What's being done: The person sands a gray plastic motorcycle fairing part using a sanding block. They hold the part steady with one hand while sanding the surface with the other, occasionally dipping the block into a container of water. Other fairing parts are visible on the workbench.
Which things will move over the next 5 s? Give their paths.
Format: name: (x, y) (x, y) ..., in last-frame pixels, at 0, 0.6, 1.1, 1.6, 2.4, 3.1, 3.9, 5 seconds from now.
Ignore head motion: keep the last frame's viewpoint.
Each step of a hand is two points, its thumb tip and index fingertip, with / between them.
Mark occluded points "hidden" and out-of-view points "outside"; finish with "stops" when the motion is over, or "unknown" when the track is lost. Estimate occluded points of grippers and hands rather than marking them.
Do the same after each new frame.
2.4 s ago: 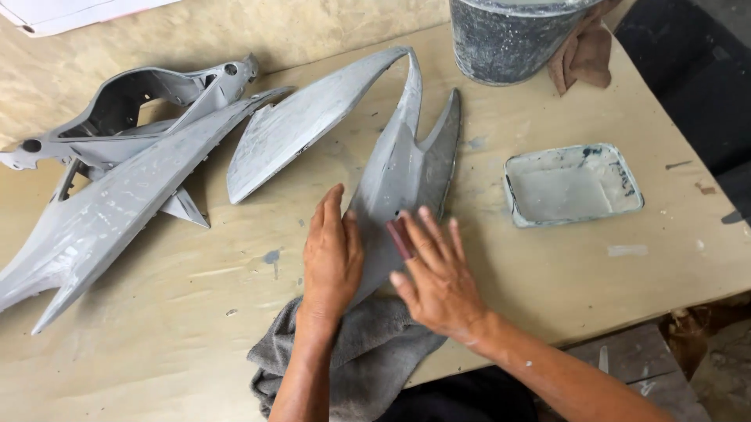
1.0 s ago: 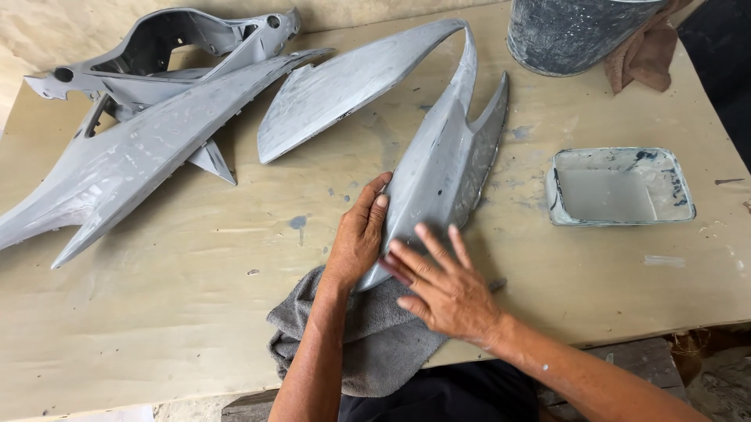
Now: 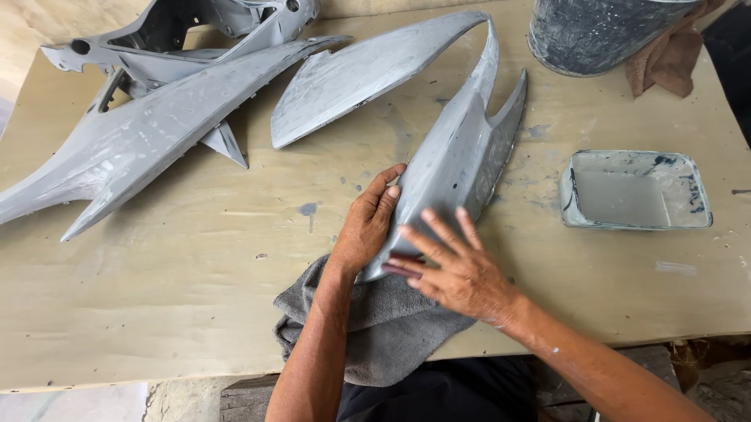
gray V-shaped fairing panel: (453, 158) (453, 159) (452, 159) (451, 160) (451, 155) (451, 161) (455, 141) (453, 140)
dark red sanding block: (402, 266) (420, 239) (411, 249) (391, 269) (425, 215) (413, 250) (440, 179) (456, 172)
left hand: (395, 189)/(404, 167) (392, 190)/(402, 169) (390, 191)/(402, 171) (391, 193)/(401, 176) (392, 194)/(406, 182) (386, 192)/(405, 181) (407, 191)/(401, 171) (446, 216)/(408, 160)
right hand: (413, 280)/(393, 258) (429, 255)/(417, 233) (417, 265)/(398, 244) (398, 284)/(383, 263) (430, 230)/(423, 211) (420, 264)/(404, 244) (443, 195)/(438, 179) (454, 192)/(453, 182)

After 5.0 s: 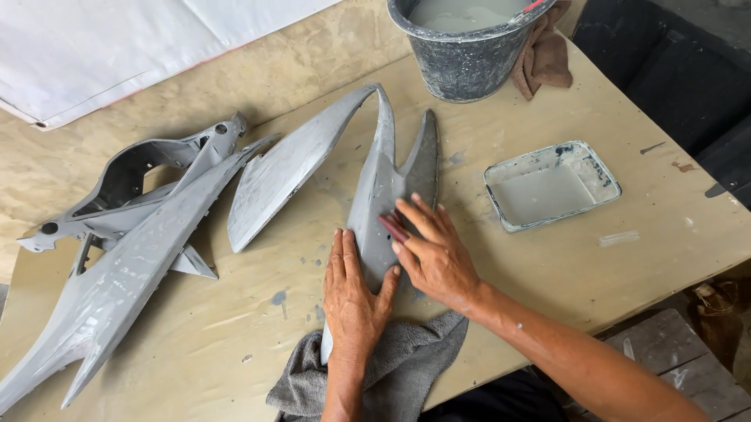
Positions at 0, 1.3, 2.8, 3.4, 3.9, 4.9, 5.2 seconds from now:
dark red sanding block: (394, 229) (396, 186) (367, 218) (372, 228) (366, 249) (368, 244) (367, 288)
left hand: (396, 271)/(346, 234) (379, 264)/(345, 236) (384, 272)/(351, 242) (389, 276)/(350, 245) (379, 312)/(337, 282) (369, 320)/(339, 289) (368, 322)/(338, 294)
right hand: (398, 247)/(396, 237) (397, 204)/(398, 196) (376, 228)/(367, 220) (381, 239)/(369, 229) (374, 262)/(371, 251) (377, 256)/(375, 249) (376, 301)/(369, 291)

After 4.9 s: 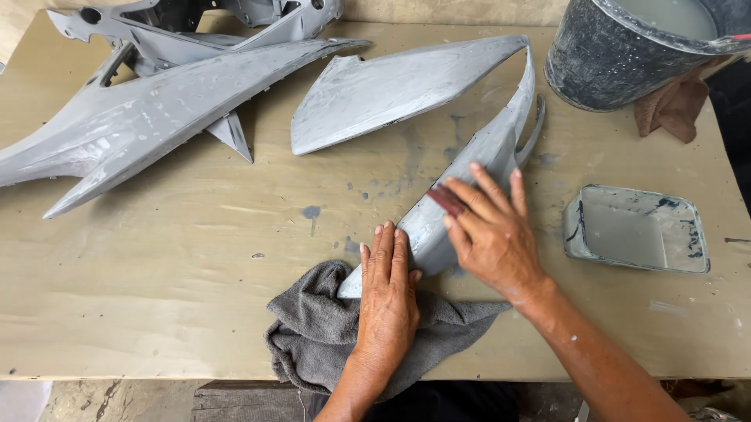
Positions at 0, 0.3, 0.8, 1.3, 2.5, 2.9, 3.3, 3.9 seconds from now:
gray V-shaped fairing panel: (479, 166) (474, 171) (473, 171) (473, 171) (471, 166) (470, 165) (469, 169) (468, 181)
dark red sanding block: (445, 199) (425, 243) (430, 244) (436, 242) (433, 186) (437, 175) (431, 179) (456, 147)
left hand: (415, 275)/(401, 231) (415, 276)/(399, 236) (416, 277)/(398, 237) (414, 280)/(396, 239) (409, 286)/(397, 247) stops
right hand: (450, 216)/(448, 208) (432, 260)/(425, 246) (435, 257)/(432, 254) (441, 256)/(435, 245) (438, 201)/(434, 193) (442, 189)/(443, 186) (440, 191)/(437, 192) (466, 155)/(465, 159)

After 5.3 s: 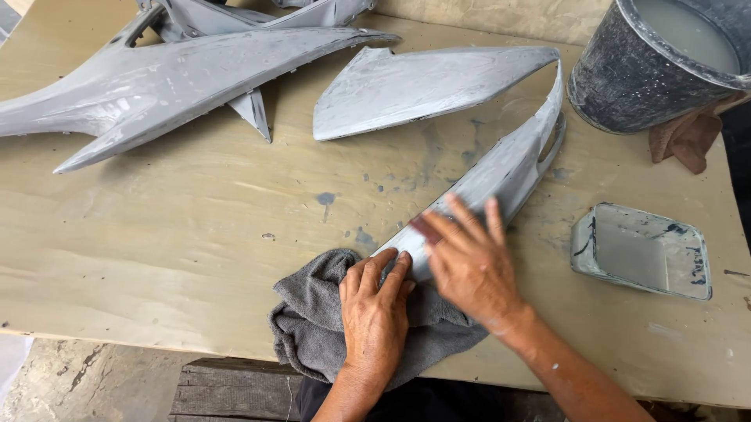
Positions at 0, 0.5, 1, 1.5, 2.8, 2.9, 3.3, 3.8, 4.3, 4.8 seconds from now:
dark red sanding block: (426, 229) (432, 229) (439, 234) (451, 237) (437, 248) (455, 229) (439, 242) (452, 231) (455, 229) (460, 226)
left hand: (408, 285)/(405, 255) (403, 289)/(379, 246) (398, 292)/(375, 242) (396, 294)/(378, 246) (395, 289)/(376, 246) (394, 291)/(378, 247) (387, 290)/(377, 245) (387, 287)/(376, 243) (390, 291)/(378, 246) (392, 294)/(379, 246)
right hand: (428, 246)/(437, 260) (434, 246)/(443, 256) (441, 247)/(441, 238) (452, 251)/(451, 238) (439, 260)/(446, 257) (460, 246)/(452, 229) (443, 254)/(444, 242) (453, 248)/(450, 229) (460, 246)/(453, 229) (463, 241)/(462, 231)

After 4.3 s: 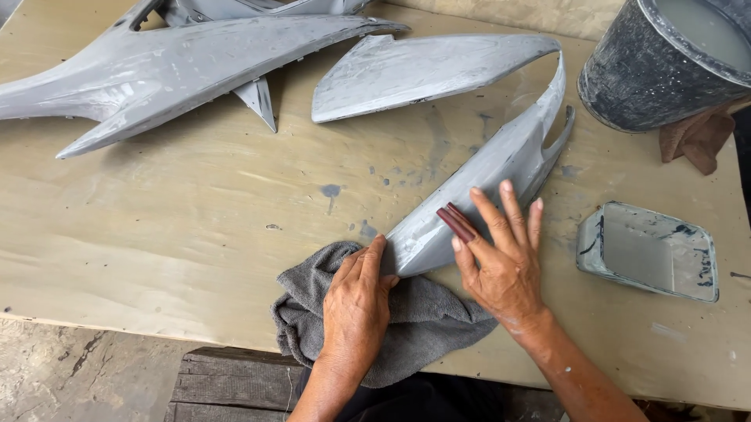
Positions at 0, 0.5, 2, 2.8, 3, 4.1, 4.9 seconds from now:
dark red sanding block: (456, 222) (461, 219) (415, 230) (420, 220) (383, 246) (383, 242) (390, 251)
left hand: (389, 282)/(377, 238) (391, 286)/(379, 237) (397, 281)/(366, 230) (395, 284)/(355, 228) (382, 285)/(351, 227) (396, 283)/(348, 225) (396, 284)/(354, 228)
right hand: (461, 239)/(454, 222) (464, 235)/(463, 224) (417, 245)/(417, 233) (420, 237)/(419, 228) (389, 263)/(397, 264) (395, 257)/(396, 252) (402, 267)/(391, 254)

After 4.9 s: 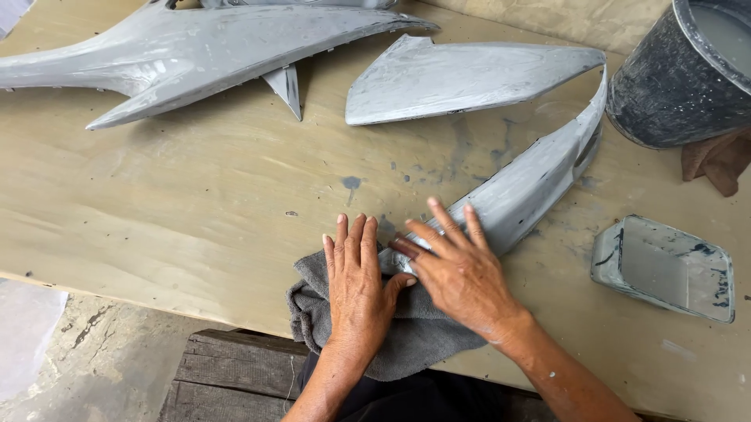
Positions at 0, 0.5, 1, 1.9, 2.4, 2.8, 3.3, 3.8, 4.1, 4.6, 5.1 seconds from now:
dark red sanding block: (405, 247) (416, 245) (418, 250) (480, 207) (470, 228) (464, 235) (469, 232) (501, 197) (499, 208) (519, 181) (544, 162)
left hand: (408, 280)/(372, 221) (407, 279)/(377, 226) (406, 280)/(378, 229) (431, 277)/(410, 220) (433, 273)/(422, 224) (433, 272)/(422, 224) (432, 274)/(423, 224) (483, 252)/(449, 197) (487, 243)/(458, 193) (490, 237)/(460, 187) (489, 236)/(460, 187)
right hand: (416, 264)/(406, 250) (423, 262)/(426, 261) (424, 268)/(415, 246) (480, 225)/(476, 216) (470, 241)/(470, 230) (468, 249)/(466, 245) (472, 243)/(471, 245) (500, 212)/(497, 200) (503, 225)/(497, 217) (521, 198)/(516, 201) (540, 183)/(534, 177)

